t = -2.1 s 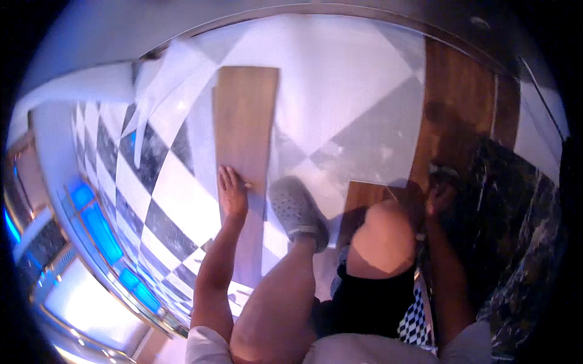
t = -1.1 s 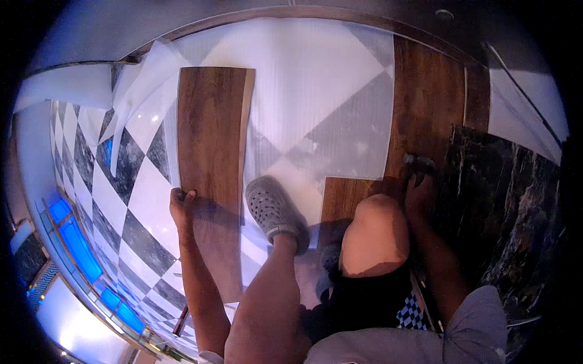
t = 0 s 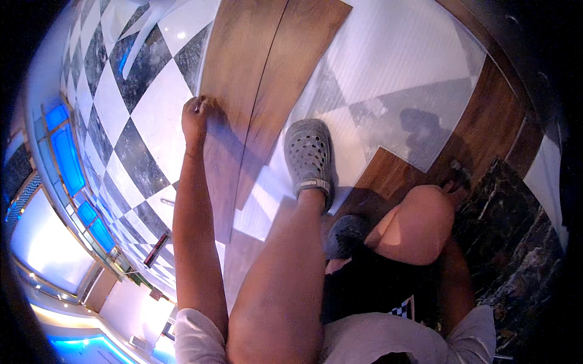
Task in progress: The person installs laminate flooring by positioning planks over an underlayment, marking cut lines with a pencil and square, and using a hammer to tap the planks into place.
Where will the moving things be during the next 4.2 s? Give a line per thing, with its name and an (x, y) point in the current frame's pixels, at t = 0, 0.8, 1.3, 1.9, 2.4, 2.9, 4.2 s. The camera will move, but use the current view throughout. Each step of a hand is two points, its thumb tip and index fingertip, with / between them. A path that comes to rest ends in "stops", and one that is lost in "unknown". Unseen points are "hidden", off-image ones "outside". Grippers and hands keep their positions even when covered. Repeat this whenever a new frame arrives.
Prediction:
long wood laminate plank: (226, 118) (236, 44) stops
medium wood laminate plank: (281, 91) (266, 74) (235, 74) (251, 39) stops
short wood laminate plank: hidden (282, 91) (282, 91) (270, 78) (273, 80) (303, 116) (426, 93)
claw hammer: (457, 180) (454, 176) (459, 175) (449, 182) (444, 190) stops
left hand: (207, 101)/(200, 98) (256, 146)/(227, 116) (232, 121)/(205, 97) (224, 129)/(231, 132) (232, 136)/(240, 129) (273, 180)/(278, 165) (400, 88)/(401, 76)
right hand: (449, 180)/(458, 184) (449, 176)/(454, 181) (454, 175)/(461, 178) (442, 182)/(450, 186) (429, 165)/(434, 161) (344, 134)/(343, 127) (461, 101)/(460, 103)

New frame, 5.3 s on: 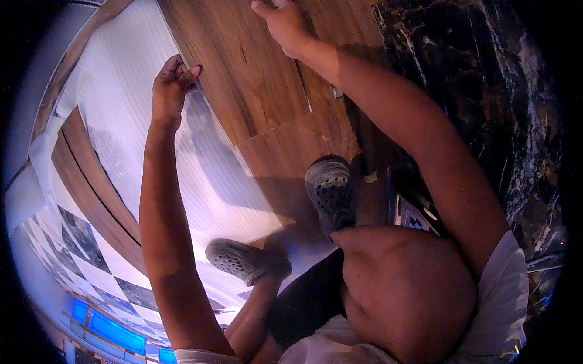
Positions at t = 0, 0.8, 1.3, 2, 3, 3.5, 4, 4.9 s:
short wood laminate plank: (241, 59) (244, 58) (243, 59) (245, 63) (256, 68) (261, 71) (267, 75) (338, 68)
left hand: (198, 65)/(196, 57) (197, 64)/(195, 56) (197, 64)/(194, 57) (204, 64)/(200, 61) (205, 64)/(194, 67) (217, 81)/(211, 77) (217, 81)/(205, 82) (234, 142)/(233, 135)
right hand: (253, 5)/(263, 10) outside outside/(267, 0) (253, 4)/(264, 10) (260, 1)/(271, 8) outside/(268, 5) outside/(263, 6) outside/(301, 9)

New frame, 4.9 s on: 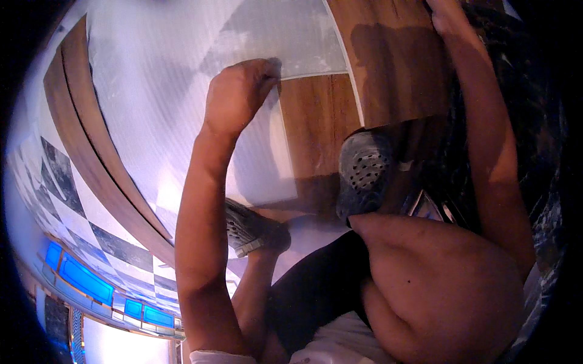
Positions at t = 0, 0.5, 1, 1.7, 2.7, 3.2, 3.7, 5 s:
short wood laminate plank: (394, 45) (403, 51) (395, 47) (393, 46) (388, 35) (375, 33) (317, 16) (318, 20)
left hand: (271, 81)/(272, 72) (271, 77)/(269, 69) (267, 80)/(263, 76) (267, 76)/(259, 75) (259, 92)/(254, 86) (285, 92)/(282, 86) outside outside

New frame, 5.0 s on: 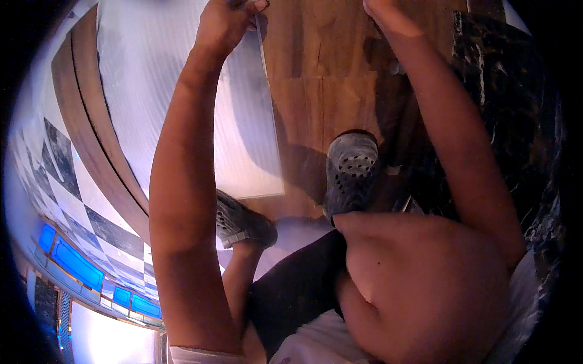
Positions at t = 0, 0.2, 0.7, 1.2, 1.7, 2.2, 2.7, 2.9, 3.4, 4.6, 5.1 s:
short wood laminate plank: (314, 23) (313, 20) (312, 16) (311, 11) (310, 10) (305, 2) (306, 9) (308, 14) outside outside outside
left hand: (265, 2)/outside (264, 6)/(252, 2) (260, 5)/(251, 5) (259, 6)/(251, 4) (258, 7)/(258, 4) (262, 12)/(243, 8) outside outside outside (291, 85)/(257, 83) (288, 84)/(258, 86)

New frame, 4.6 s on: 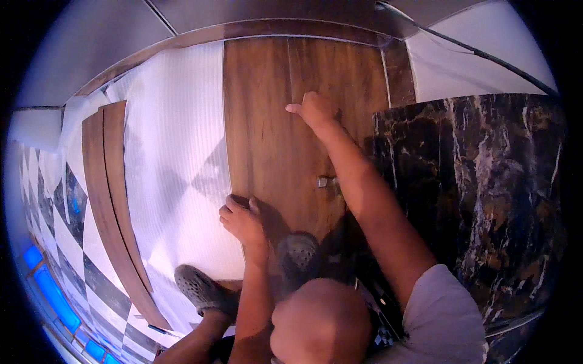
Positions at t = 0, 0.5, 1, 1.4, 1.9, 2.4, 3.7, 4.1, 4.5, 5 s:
short wood laminate plank: (260, 114) (260, 117) (259, 122) (261, 130) (262, 124) (266, 121) (266, 147) (265, 144) (263, 145) (264, 138)
claw hammer: (333, 185) (333, 185) (333, 185) (333, 185) (333, 185) (346, 193) (190, 172) (193, 167) (194, 159) (194, 123)
left hand: (252, 199)/(229, 197) (250, 199)/(230, 199) (241, 193)/(230, 200) (250, 189)/(235, 200) (258, 187)/(243, 199) (262, 190)/(243, 201) (262, 188)/(245, 195) stops
right hand: (289, 108)/(308, 106) (294, 126)/(308, 121) (296, 131)/(309, 125) (296, 129)/(310, 123) (301, 133)/(311, 129) (343, 194)/(357, 183) (197, 149)/(197, 145) (199, 142)/(197, 139) (200, 137)/(198, 136) (203, 102)/(200, 100)

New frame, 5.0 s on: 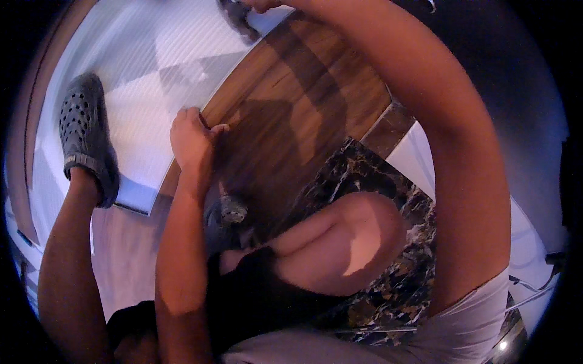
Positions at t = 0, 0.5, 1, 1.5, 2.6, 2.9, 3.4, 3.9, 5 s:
short wood laminate plank: (260, 82) (274, 69) (267, 54) stops
claw hammer: (240, 15) outside (323, 122) (317, 131) stops
left hand: (223, 128)/(201, 123) (218, 127)/(194, 121) (209, 117)/(192, 120) (251, 45)/(239, 35) (292, 11)/(276, 8) (294, 11)/(291, 0) (299, 12)/outside (307, 12)/outside (192, 164)/(194, 138)
right hand: (260, 4)/outside (269, 17)/(274, 7) (300, 121)/(313, 124) (295, 128)/(302, 134) (343, 79)/(364, 74) (345, 79)/(364, 73) (347, 82)/(363, 74) (308, 46)/(338, 43) (216, 136)/(230, 107)

